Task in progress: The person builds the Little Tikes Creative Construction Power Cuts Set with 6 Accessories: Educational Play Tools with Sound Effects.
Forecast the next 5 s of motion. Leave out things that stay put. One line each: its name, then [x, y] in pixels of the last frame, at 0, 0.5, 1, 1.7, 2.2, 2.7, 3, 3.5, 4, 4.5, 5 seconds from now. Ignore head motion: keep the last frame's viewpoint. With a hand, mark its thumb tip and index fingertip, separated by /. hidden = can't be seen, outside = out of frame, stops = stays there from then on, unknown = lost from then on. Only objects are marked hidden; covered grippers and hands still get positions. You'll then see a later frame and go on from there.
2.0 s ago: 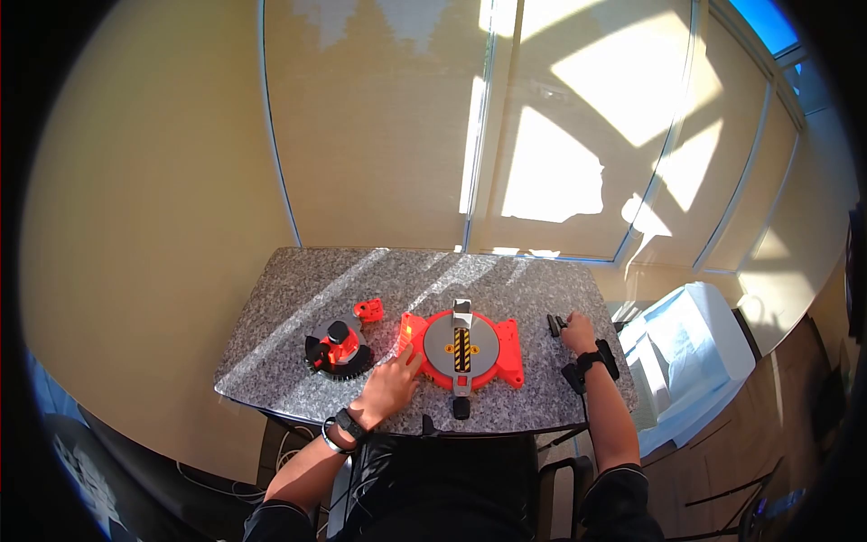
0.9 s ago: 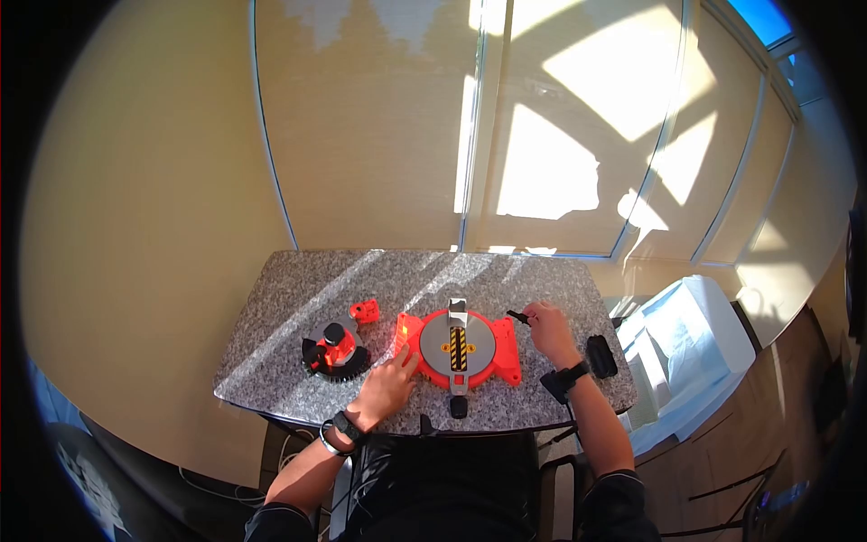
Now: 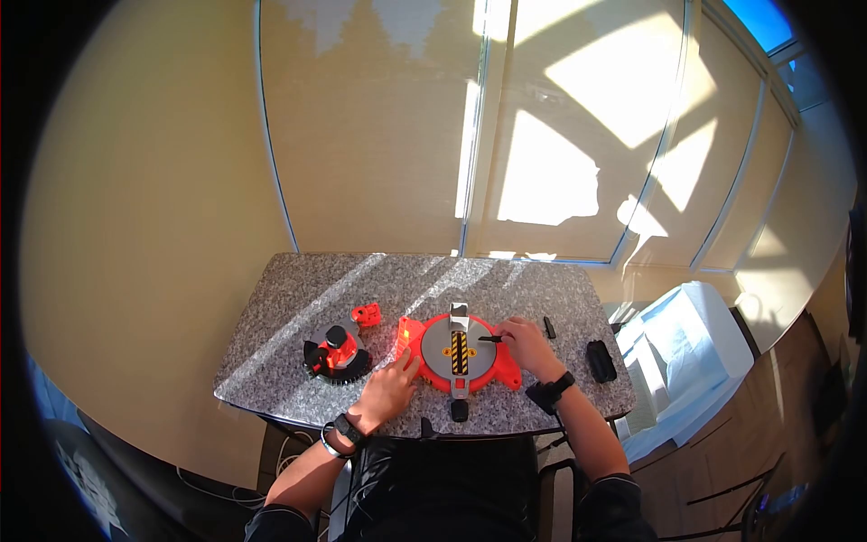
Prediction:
small black fence piece: [549, 328] [549, 328] [549, 328] [548, 324] [548, 326] [542, 320] [503, 329] [451, 341] [429, 326] [427, 333] [425, 335]
left hand: [414, 386]/[417, 355] [414, 388]/[417, 356] [415, 389]/[417, 356] [414, 383]/[416, 356] [413, 376]/[416, 356] [408, 354]/[412, 337] [425, 352]/[428, 331] [432, 349]/[439, 333] [420, 329]/[424, 319] [413, 331]/[414, 325] [411, 331]/[412, 327]
right hand: [505, 334]/[498, 332] [504, 333]/[497, 331] [504, 336]/[498, 330] [541, 323]/[547, 309] [554, 328]/[550, 314] [546, 323]/[542, 304] [509, 327]/[509, 316] [464, 343]/[469, 335] [468, 342]/[469, 333] [492, 353]/[492, 348] [493, 365]/[495, 359]

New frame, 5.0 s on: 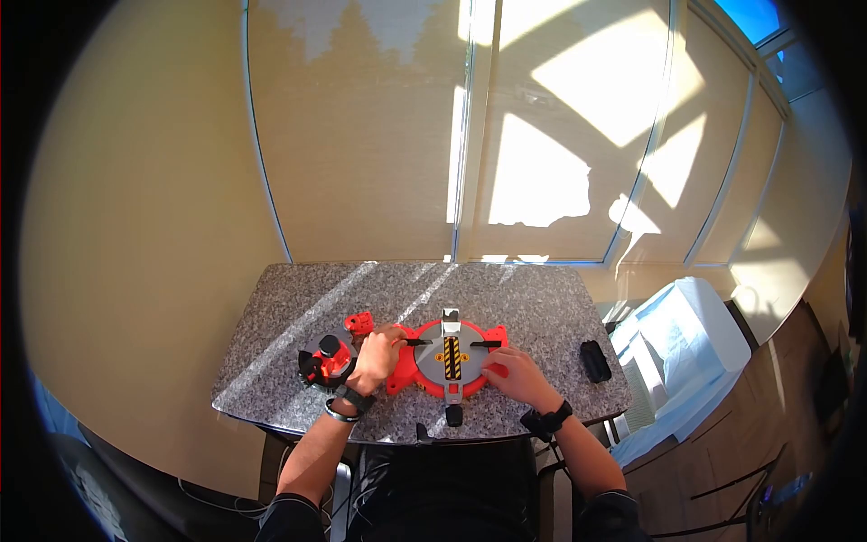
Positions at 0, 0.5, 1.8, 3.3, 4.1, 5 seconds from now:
toy miter saw head with arm: [331, 360] [331, 360] [331, 360] [335, 359] [374, 370] [421, 372]
left hand: [404, 339]/[404, 334] [404, 341]/[404, 337] [346, 322]/[337, 305] [311, 344]/[308, 337] [350, 358]/[346, 336] [391, 355]/[387, 331]
right hand: [486, 369]/[487, 363] [486, 372]/[487, 366] [487, 372]/[488, 366] [489, 366]/[490, 358] [433, 356]/[417, 322] [445, 364]/[439, 332]

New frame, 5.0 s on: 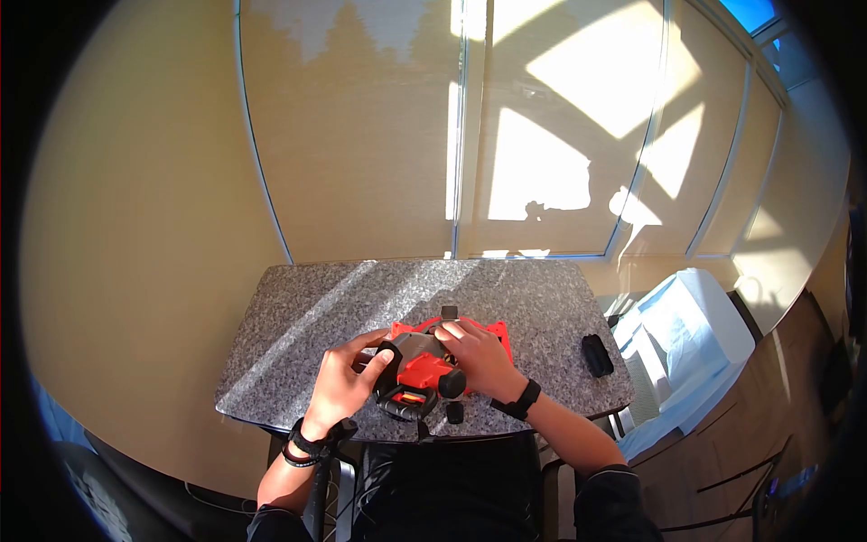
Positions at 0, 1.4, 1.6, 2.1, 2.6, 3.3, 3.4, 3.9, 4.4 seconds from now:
toy miter saw head with arm: [419, 370] [459, 276] [461, 278] [462, 297] [464, 302] stops
left hand: [387, 353]/[383, 329] [428, 403]/[422, 362] stops
right hand: [443, 361]/[436, 329] [450, 298]/[447, 290] [450, 299]/[447, 292] [458, 308]/[456, 303] [460, 308]/[456, 303] [455, 310]/[452, 307] [456, 314]/[453, 310] [457, 316]/[454, 311] [481, 318]/[471, 298]

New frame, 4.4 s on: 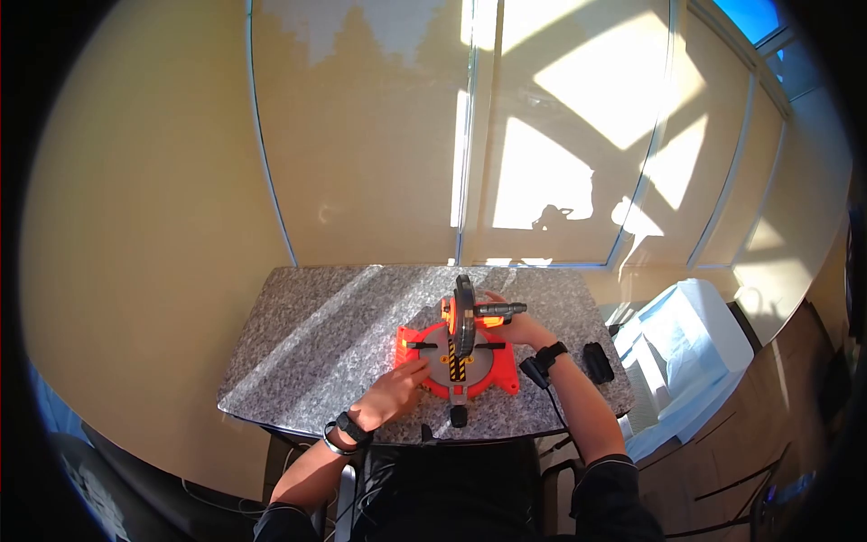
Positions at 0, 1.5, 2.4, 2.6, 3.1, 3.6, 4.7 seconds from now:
toy miter saw head with arm: [467, 313] [466, 329] [464, 347] [465, 347] [464, 347] [465, 336] [466, 323]
right hand: [486, 324]/[476, 304] [493, 347]/[484, 323] [488, 381]/[482, 349] [488, 383]/[482, 352] [486, 382]/[482, 351] [488, 358]/[486, 330] [493, 337]/[493, 316]

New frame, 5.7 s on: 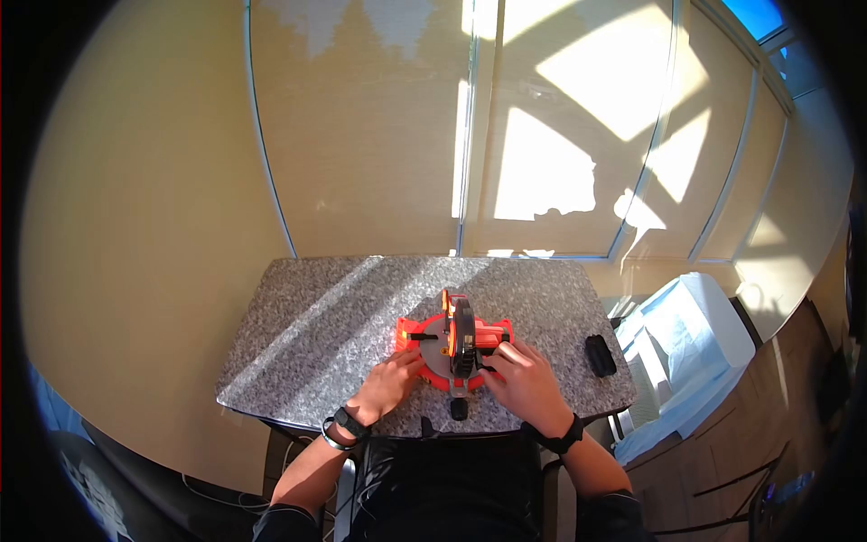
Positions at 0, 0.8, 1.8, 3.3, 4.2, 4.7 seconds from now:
toy miter saw head with arm: [466, 336] [464, 338] [467, 319] stops
left hand: [415, 375]/[424, 356] [414, 375]/[425, 356] [418, 375]/[424, 356] [409, 378]/[424, 356] [413, 352]/[417, 334] [410, 335]/[422, 330]
right hand: [487, 370]/[491, 360] [483, 378]/[489, 370] [497, 363]/[495, 337] [499, 349]/[501, 327] [498, 350]/[502, 328] [495, 337]/[495, 324]

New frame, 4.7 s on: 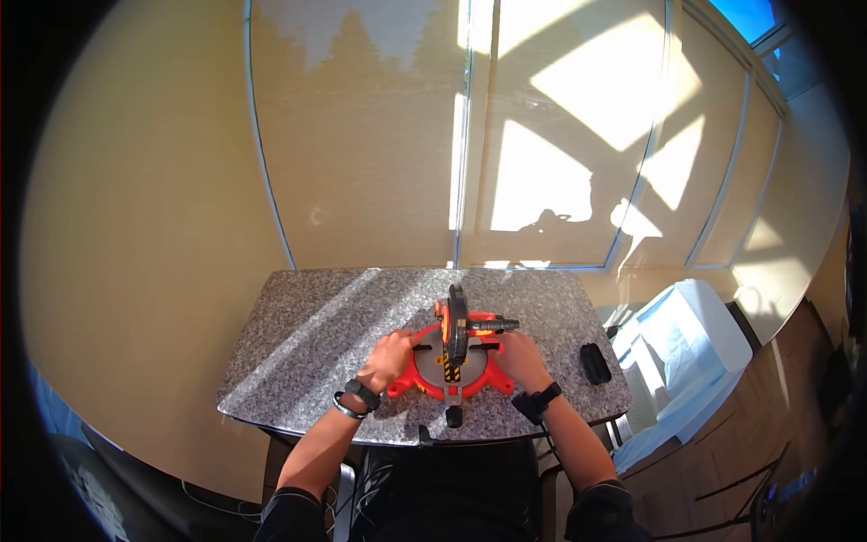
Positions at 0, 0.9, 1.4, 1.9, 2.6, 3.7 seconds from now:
small black fence piece: [486, 347] [483, 344] [486, 339] [502, 333] [490, 343] [484, 346]
left hand: [408, 345]/[419, 341] [411, 342]/[415, 342] [410, 342]/[416, 342] [411, 343]/[417, 341] [408, 344]/[416, 341] [372, 355]/[365, 326]
right hand: [490, 347]/[490, 334] [491, 347]/[478, 337] [491, 343]/[481, 331] [503, 334]/[498, 325] [493, 343]/[485, 336] [586, 376]/[598, 361]

